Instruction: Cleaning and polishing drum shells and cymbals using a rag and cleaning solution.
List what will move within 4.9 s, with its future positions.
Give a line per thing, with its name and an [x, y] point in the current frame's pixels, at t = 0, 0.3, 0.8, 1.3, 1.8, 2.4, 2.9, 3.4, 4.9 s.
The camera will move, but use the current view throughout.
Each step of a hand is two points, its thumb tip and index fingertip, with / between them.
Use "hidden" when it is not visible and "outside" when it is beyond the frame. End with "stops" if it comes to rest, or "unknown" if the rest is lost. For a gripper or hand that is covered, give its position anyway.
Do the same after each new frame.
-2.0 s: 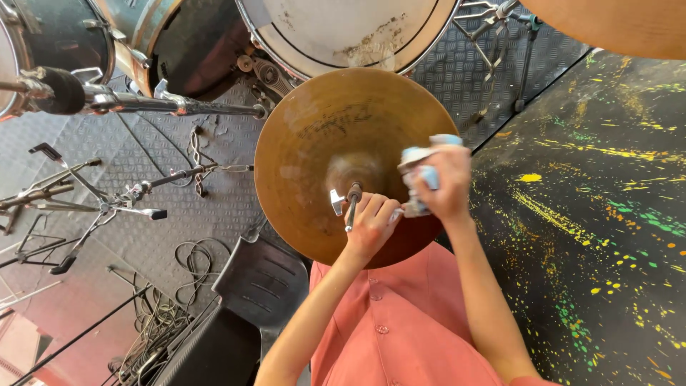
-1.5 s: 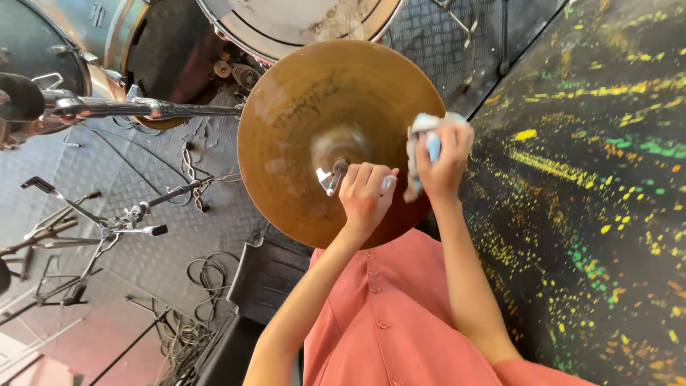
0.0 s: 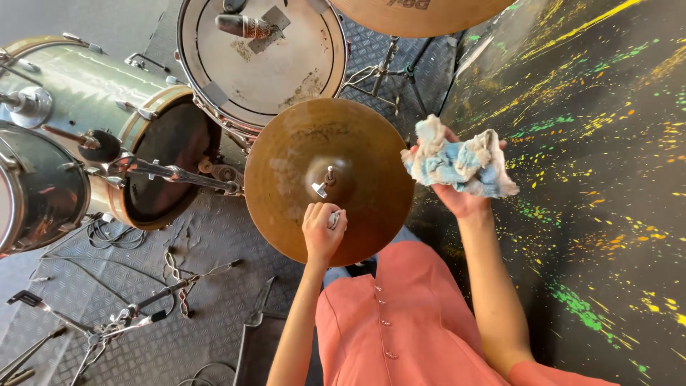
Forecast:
blue and white rag: [459, 163] [459, 148] [438, 131] [430, 37] outside outside outside outside outside
small crumpled white wipe: [334, 220] [332, 216] [336, 210] [397, 150] outside outside outside outside outside
large bronze Sabian cymbal: [420, 11] [420, 11] [420, 11] [420, 11] [420, 11] [420, 11] [420, 11] [420, 11] outside
left hand: [344, 209]/[339, 215] [341, 204]/[337, 211] [344, 199]/[341, 205] [400, 138]/[399, 137] outside outside outside outside outside
right hand: [459, 157]/[438, 139] [478, 124]/[450, 104] [453, 102]/[431, 99] [431, 7]/[426, 15] outside outside outside outside outside

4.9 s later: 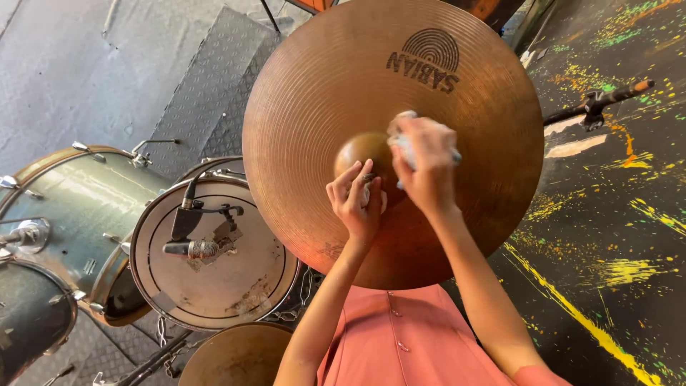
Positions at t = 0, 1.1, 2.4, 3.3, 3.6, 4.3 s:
blue and white rag: [413, 148] [398, 150] [421, 189] [416, 179] [343, 125] [383, 125]
large bronze Sabian cymbal: [386, 150] [386, 149] [375, 146] [378, 134] [391, 127] [388, 130]
left hand: [378, 176]/[370, 161] [374, 174]/[370, 163] [387, 178]/[351, 164] [390, 180]/[371, 169] [386, 188]/[371, 179] [390, 189]/[376, 176]
right hand: [397, 147]/[406, 123] [378, 153]/[368, 156] [406, 187]/[402, 187] [406, 177]/[408, 164] [321, 146]/[316, 138] [353, 141]/[348, 136]

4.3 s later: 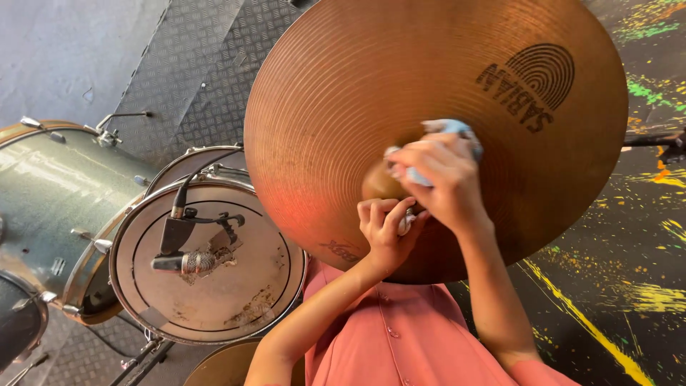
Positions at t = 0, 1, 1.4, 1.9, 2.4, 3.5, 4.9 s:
blue and white rag: [437, 150] [423, 163] [430, 136] [455, 148] [447, 140] [535, 136] [560, 101]
small crumpled white wipe: [406, 222] [404, 222] [403, 219] [409, 205] [405, 202] [425, 173] [437, 180]
large bronze Sabian cymbal: [429, 145] [447, 136] [440, 134] [444, 128] [448, 126] [461, 122] [476, 124]
left hand: [426, 212]/[413, 199] [423, 212]/[410, 205] [424, 210]/[412, 200] [436, 203]/[418, 181] [432, 198]/[407, 187] [438, 161]/[447, 155] [458, 171]/[454, 168]
right hand: [398, 165]/[392, 160] [395, 177]/[396, 179] [398, 151]/[399, 152] [421, 160]/[427, 151] [406, 151]/[405, 148] [502, 130]/[516, 116] [527, 93]/[531, 86]

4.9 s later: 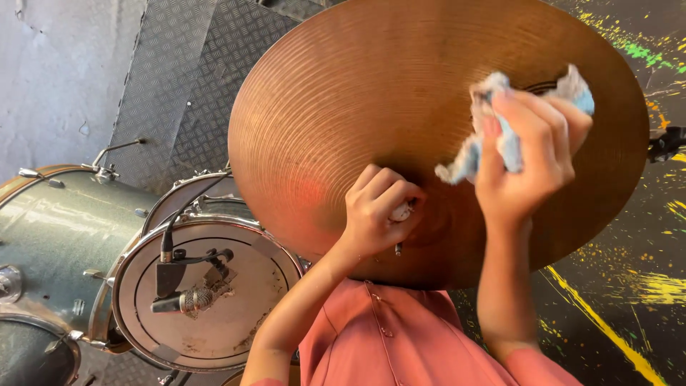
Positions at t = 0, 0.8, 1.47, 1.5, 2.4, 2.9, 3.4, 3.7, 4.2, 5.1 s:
blue and white rag: [509, 129] [429, 164] [493, 138] [491, 137] [462, 200] [480, 251] [451, 195] [417, 228] [434, 238] [463, 259]
small crumpled white wipe: [402, 211] [391, 222] [390, 217] [389, 218] [371, 219] [394, 282] [404, 286] [409, 293] [395, 281] [396, 294]
large bronze Sabian cymbal: [434, 148] [424, 138] [424, 139] [424, 139] [419, 169] [418, 229] [391, 215] [392, 226] [398, 204] [405, 231]
left hand: [423, 197]/[417, 197] [418, 207]/[400, 210] [413, 195]/[405, 203] [412, 196]/[403, 204] [393, 200]/[384, 192] [405, 255]/[389, 239] [415, 262]/[386, 244] [414, 269]/[377, 249] [400, 263]/[371, 239] [401, 267]/[358, 242]
right hand: [472, 123]/[477, 112] [407, 181]/[398, 174] [473, 140]/[478, 133] [468, 141]/[473, 133] [436, 203]/[436, 195] [480, 231]/[477, 217] [452, 175]/[448, 164] [399, 234]/[399, 202] [402, 241]/[418, 214] [426, 256]/[450, 232]

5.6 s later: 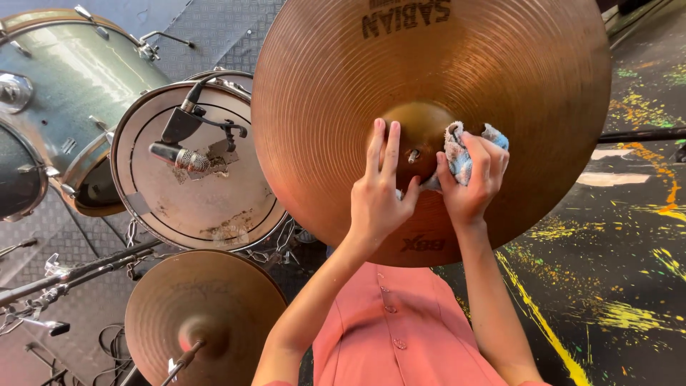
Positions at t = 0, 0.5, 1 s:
small crumpled white wipe: [399, 196] [395, 229] [393, 218]
large bronze Sabian cymbal: [426, 123] [421, 138] [428, 118]
left hand: [414, 181]/[397, 123] [408, 203]/[380, 154] [398, 201]/[385, 153]

